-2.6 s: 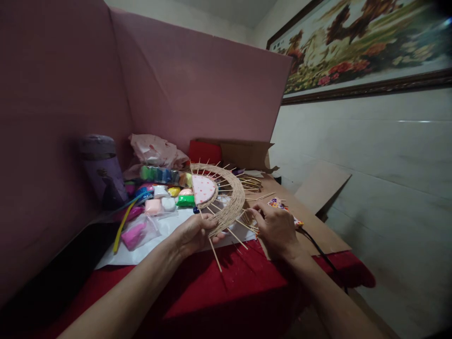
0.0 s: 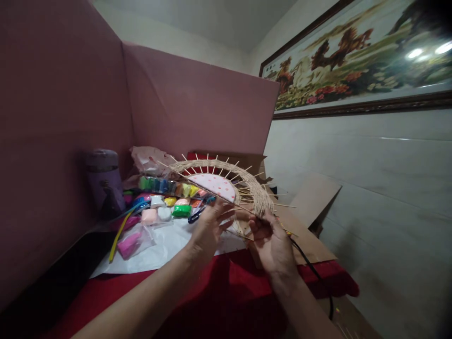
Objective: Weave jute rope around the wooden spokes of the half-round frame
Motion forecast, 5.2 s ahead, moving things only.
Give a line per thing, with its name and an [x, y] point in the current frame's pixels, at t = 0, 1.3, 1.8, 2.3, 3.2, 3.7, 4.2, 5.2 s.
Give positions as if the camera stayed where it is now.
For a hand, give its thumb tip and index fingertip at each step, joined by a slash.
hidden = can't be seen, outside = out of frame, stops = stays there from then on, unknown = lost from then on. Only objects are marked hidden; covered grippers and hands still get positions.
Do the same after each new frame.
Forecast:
half-round woven frame with wooden spokes: [220, 181] [204, 206] [271, 198] [234, 222] [226, 236] [227, 235] stops
jute rope strand: hidden hidden [165, 254] [168, 251] [161, 270] [160, 271] [156, 273] [186, 203]
right hand: [264, 211]/[263, 211] [229, 183]/[224, 183] [264, 176]/[260, 183] [236, 192]/[235, 200] [231, 200]/[234, 208] [232, 200]/[235, 208] stops

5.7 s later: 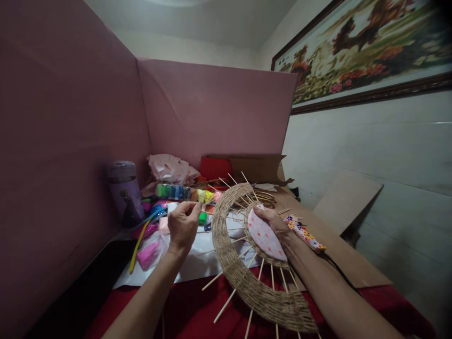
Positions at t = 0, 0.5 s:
jute rope strand: [205, 209] [212, 204]
left hand: [201, 203]/[202, 208] [212, 206]/[212, 220]

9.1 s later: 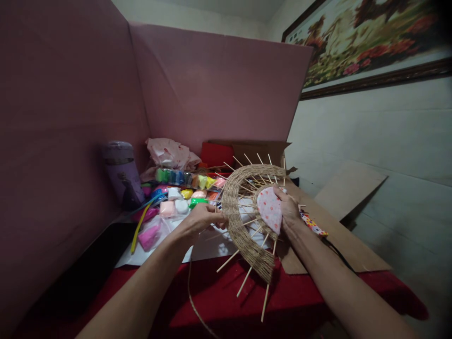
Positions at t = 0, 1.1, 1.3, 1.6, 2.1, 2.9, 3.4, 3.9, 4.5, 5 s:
half-round woven frame with wooden spokes: [254, 210] [255, 209] [255, 209] [255, 211] [253, 220] [245, 223] [243, 213] stops
jute rope strand: [190, 268] [190, 268] [190, 269] [185, 268] [184, 278] [189, 287] [191, 283] [191, 289] [191, 290] [192, 285]
left hand: [228, 217]/[225, 223] [227, 216]/[224, 221] [226, 217]/[223, 222] [229, 215]/[218, 229] [226, 217]/[231, 219] [223, 244]/[232, 242] [225, 232]/[229, 228] [228, 233]/[229, 237] stops
right hand: [271, 186]/[275, 192] [271, 186]/[276, 192] [271, 186]/[275, 192] [270, 187]/[275, 193] [264, 188]/[268, 195] [257, 201]/[256, 197] [258, 193]/[256, 192] [269, 191]/[267, 193] [312, 221]/[312, 216] [301, 226]/[303, 212]

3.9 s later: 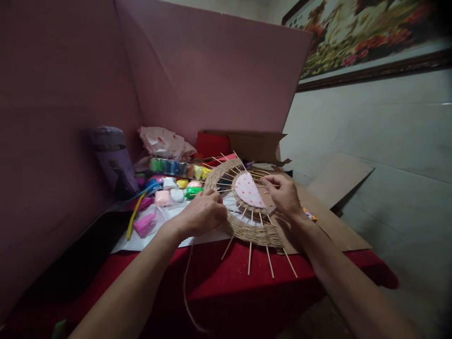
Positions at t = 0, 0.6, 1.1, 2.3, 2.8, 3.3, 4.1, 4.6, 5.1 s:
floral-patterned hot glue gun: [308, 213] [308, 213] [296, 205] hidden [252, 228] [258, 228] [276, 226] [263, 227] [238, 232]
right hand: [263, 179]/[261, 181] [303, 207]/[302, 204] [293, 212]/[295, 200] [289, 226]/[289, 232] [259, 243]/[262, 249] [262, 243]/[266, 250] [265, 246]/[267, 255] [256, 252]/[253, 252] [249, 255]/[251, 252]

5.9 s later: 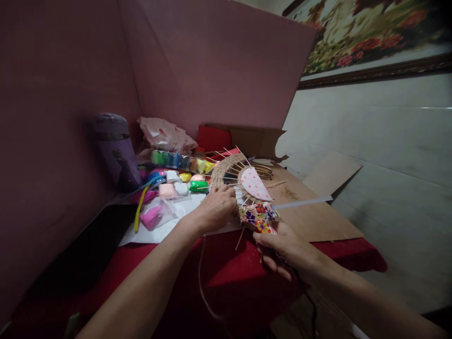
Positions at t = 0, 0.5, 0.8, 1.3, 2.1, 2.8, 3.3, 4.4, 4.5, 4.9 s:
floral-patterned hot glue gun: [259, 216] [257, 216] [256, 216] [257, 219] [256, 219] [279, 211] hidden [301, 195] stops
right hand: [252, 234]/[261, 248] [250, 235]/[258, 248] [249, 235]/[255, 244] [248, 235]/[249, 240] [248, 238]/[249, 243] [270, 225]/[272, 240] unknown

